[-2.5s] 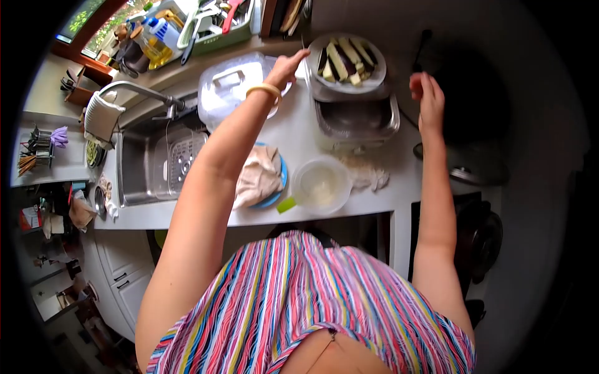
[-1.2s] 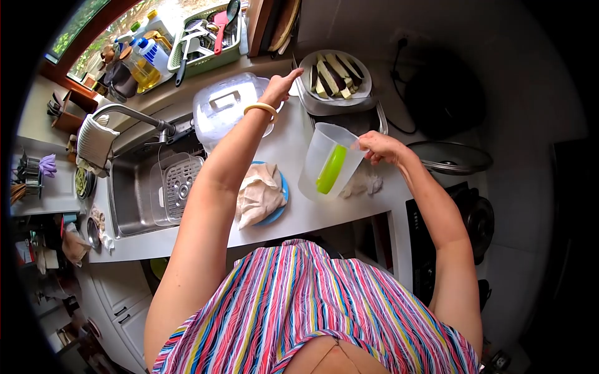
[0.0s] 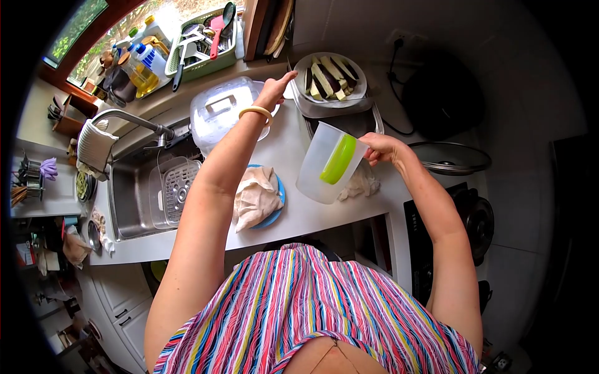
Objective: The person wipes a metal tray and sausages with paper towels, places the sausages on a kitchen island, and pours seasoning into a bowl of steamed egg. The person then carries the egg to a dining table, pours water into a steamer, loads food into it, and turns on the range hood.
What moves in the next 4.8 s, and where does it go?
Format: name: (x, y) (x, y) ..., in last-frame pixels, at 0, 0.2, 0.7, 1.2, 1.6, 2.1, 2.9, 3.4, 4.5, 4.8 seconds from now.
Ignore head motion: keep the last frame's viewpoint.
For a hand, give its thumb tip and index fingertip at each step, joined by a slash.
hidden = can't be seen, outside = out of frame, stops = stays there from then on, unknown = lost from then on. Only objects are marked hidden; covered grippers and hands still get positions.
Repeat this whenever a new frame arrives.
clear measuring jug with green handle: (330, 164) (331, 164) (318, 174) (306, 185) stops
steamer tray with plate of eggplant: (331, 82) (332, 82) (331, 83) (331, 83) (334, 81) (345, 106) (342, 110) (343, 97) stops
left hand: (295, 73)/(285, 90) (295, 73)/(284, 90) (295, 73)/(287, 89) (295, 71)/(282, 88) (295, 73)/(285, 90) (309, 98)/(298, 114) (293, 122)/(302, 123) (292, 108)/(301, 110) (210, 104)/(208, 90) (222, 92)/(221, 88)
right hand: (357, 145)/(368, 147) (357, 146)/(368, 148) (344, 167)/(342, 163) (338, 164)/(343, 166) (372, 62)/(368, 72) (385, 87)/(384, 88) (399, 122)/(385, 126) (394, 111)/(381, 112) (351, 148)/(354, 148) (367, 177)/(369, 173)

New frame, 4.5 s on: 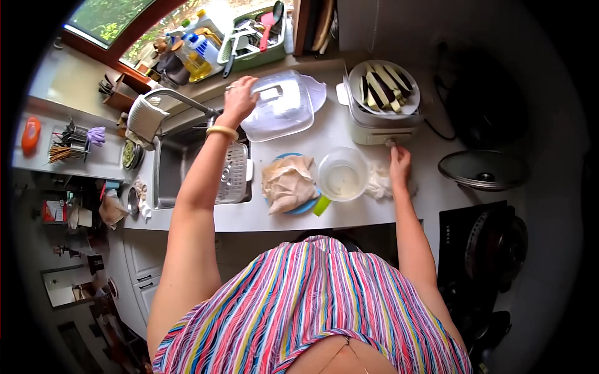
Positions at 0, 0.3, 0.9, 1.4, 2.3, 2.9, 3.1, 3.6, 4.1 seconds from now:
clear plastic steamer lid: (276, 105) (278, 102) (394, 78) (390, 79) (390, 76) stops
left hand: (257, 91)/(256, 79) (269, 81)/(268, 78) (404, 51)/(403, 47) (399, 53)/(400, 51) (308, 89)/(307, 73) (301, 91)/(286, 70) (312, 88)/(298, 66) unknown
right hand: (392, 147)/(395, 148) (405, 178)/(407, 175) (427, 191)/(426, 186) (425, 205)/(426, 201) (465, 295)/(457, 291) unknown

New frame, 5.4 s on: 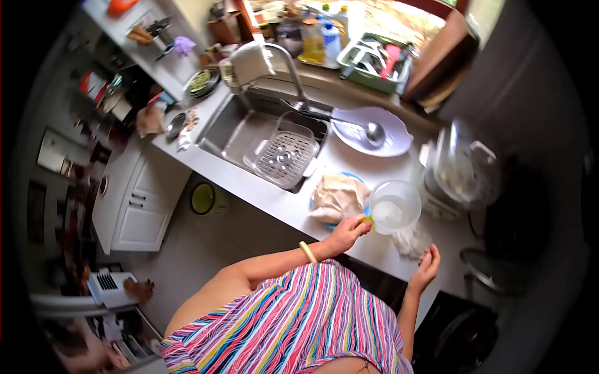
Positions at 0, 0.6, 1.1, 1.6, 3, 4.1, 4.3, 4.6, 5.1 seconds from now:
clear measuring jug with green handle: (394, 207) (177, 88) (241, 44) (258, 39) hidden hidden hidden hidden hidden
blue plate covered with cloth: (339, 199) (339, 199) (339, 199) (339, 199) (130, 268) (78, 275) (71, 256) (70, 230) (76, 187)
left hand: (370, 224)/(370, 229) (166, 99)/(170, 106) (233, 46)/(237, 49) (226, 59)/(230, 61) (140, 289)/(140, 284) (84, 286)/(84, 285) (75, 265)/(75, 263) (73, 239)/(72, 237) (75, 194)/(75, 193)
right hand: (429, 254)/(432, 245) (402, 212)/(408, 203) (384, 220)/(394, 217) (365, 232)/(368, 232) (166, 222)/(169, 219) (89, 236)/(90, 238) (89, 230)/(91, 231) (86, 217)/(87, 218) (80, 191)/(81, 191)

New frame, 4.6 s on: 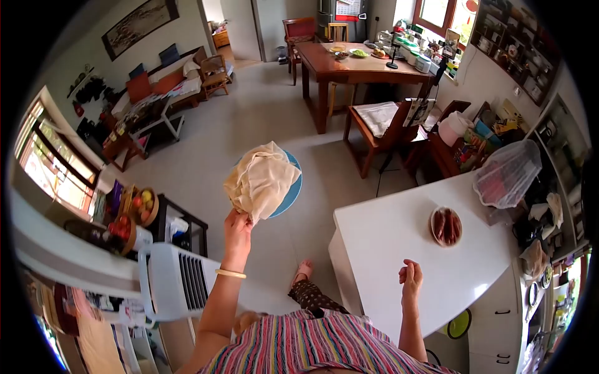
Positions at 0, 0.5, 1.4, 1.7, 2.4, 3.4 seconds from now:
blue plate covered with cloth: (263, 181) (295, 81) (326, 53) (326, 53) (326, 53) hidden
left hand: (246, 213)/(249, 205) (285, 89)/(286, 88) (322, 63)/(320, 63) (326, 113)/(328, 114) (384, 236)/(395, 239) outside
right hand: (412, 262)/(404, 261) (394, 152)/(391, 153) (354, 122)/(353, 125) (344, 154)/(346, 156) (311, 368)/(317, 365) unknown

